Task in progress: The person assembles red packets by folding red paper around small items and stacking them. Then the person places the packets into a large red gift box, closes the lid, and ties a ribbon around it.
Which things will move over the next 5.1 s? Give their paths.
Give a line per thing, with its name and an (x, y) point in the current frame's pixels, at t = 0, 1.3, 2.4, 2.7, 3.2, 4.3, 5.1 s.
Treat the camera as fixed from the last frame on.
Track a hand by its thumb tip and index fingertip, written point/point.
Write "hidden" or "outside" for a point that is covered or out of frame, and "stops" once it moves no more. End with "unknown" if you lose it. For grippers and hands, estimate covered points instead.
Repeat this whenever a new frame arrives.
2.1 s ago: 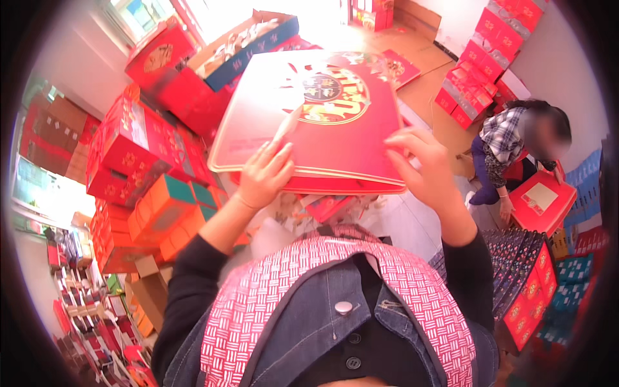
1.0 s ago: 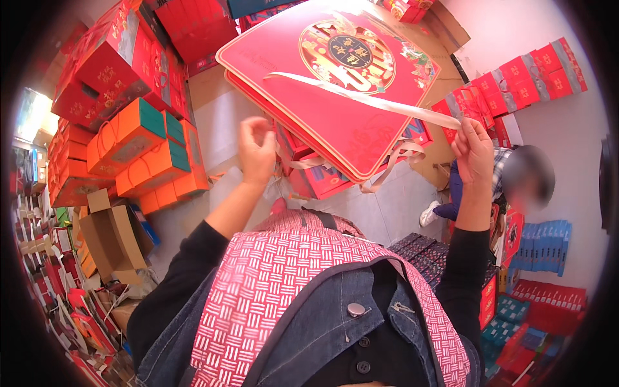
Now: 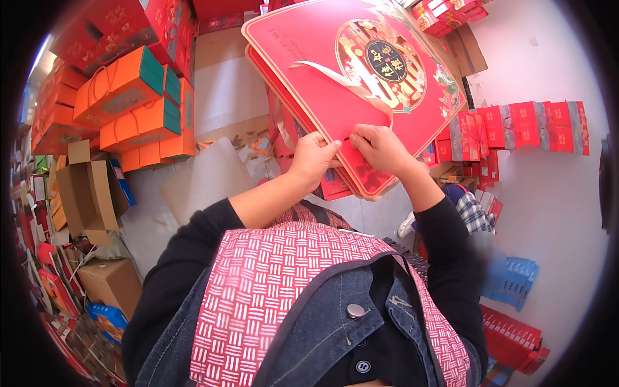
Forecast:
red gift box sleeve with round emblem: (358, 92) (357, 93) (354, 98) (361, 100) (391, 89) (426, 120) (478, 194)
pale gold ribbon handle: (350, 87) (351, 93) (356, 89) (362, 96) (442, 85) (415, 100) (415, 100)
left hand: (340, 140)/(342, 138) (339, 141)/(340, 142) (340, 145)/(348, 136) (340, 118)/(342, 109) (440, 111)/(444, 112) (372, 143)/(391, 131) (403, 295)/(409, 294)
right hand: (354, 137)/(359, 140) (349, 140)/(355, 146) (363, 166)/(372, 156) (399, 141)/(408, 135) (459, 164)/(468, 152) (395, 216)/(401, 211) (398, 328)/(393, 326)

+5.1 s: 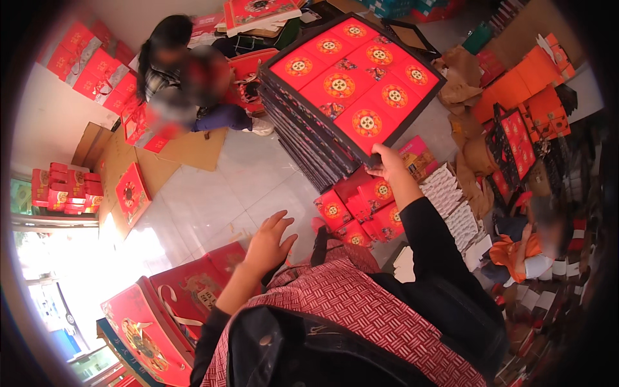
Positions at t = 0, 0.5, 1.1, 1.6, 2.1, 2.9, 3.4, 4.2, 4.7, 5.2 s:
red gift box sleeve with round emblem: (150, 334) (150, 334) (150, 334) (150, 334) (159, 384) outside outside outside (143, 355) (137, 354)
black tray of red packets: (353, 79) (350, 138) (293, 161) (253, 293) (244, 331) (230, 319) (209, 341) (218, 366) (211, 360) (197, 372)
left hand: (293, 239)/(289, 222) (265, 151)/(272, 157) (270, 241)/(274, 220) (233, 385)/(226, 384) (188, 378)/(188, 380) outside (229, 373)/(232, 359) (217, 384)/(217, 371) (175, 375)/(179, 365) (175, 379)/(177, 371)
right hand: (371, 146)/(371, 151) (433, 165)/(423, 165) (338, 24)/(338, 41) (172, 214)/(191, 206) (167, 273)/(184, 253) (170, 255)/(181, 245) (152, 241)/(168, 225) (165, 274)/(181, 270) (171, 262)/(185, 263) (166, 283)/(169, 279)

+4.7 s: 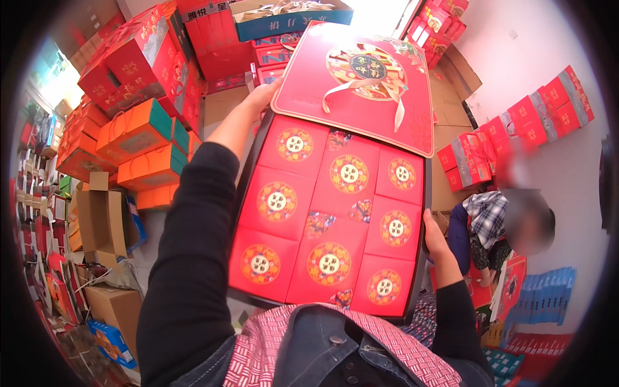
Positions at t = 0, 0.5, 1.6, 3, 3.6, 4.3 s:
red gift box sleeve with round emblem: (360, 82) (370, 77) outside hidden (323, 35) (327, 71)
black tray of red packets: (334, 208) (337, 207) (339, 64) (338, 105) (322, 167) (331, 185)
pale gold ribbon handle: (368, 87) (368, 87) outside (497, 20) (378, 157) (352, 177)
left hand: (282, 80)/(285, 92) (276, 75)/(282, 85) outside outside (93, 142)/(155, 48) (233, 164)/(223, 142)
right hand: (427, 210)/(410, 212) (429, 209)/(420, 202) (431, 72)/(422, 61) (500, 28)/(482, 18) (501, 76)/(484, 59) (412, 131)/(405, 120)

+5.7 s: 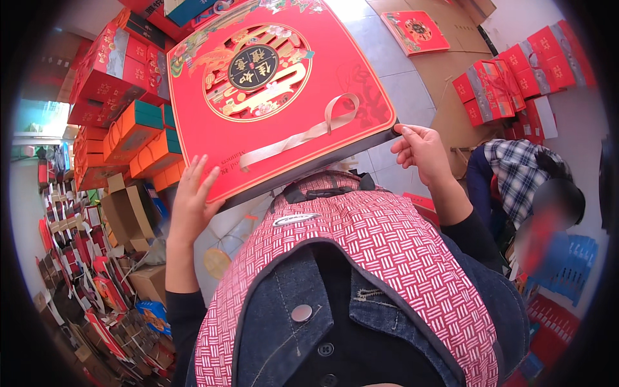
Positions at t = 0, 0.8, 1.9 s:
red gift box sleeve with round emblem: (276, 97) (261, 97) outside
black tray of red packets: (314, 166) (321, 164) (285, 22)
left hand: (217, 200)/(217, 168) (257, 176)/(253, 159) unknown
right hand: (405, 127)/(395, 129) (308, 178)/(303, 193) (382, 184)/(374, 187)

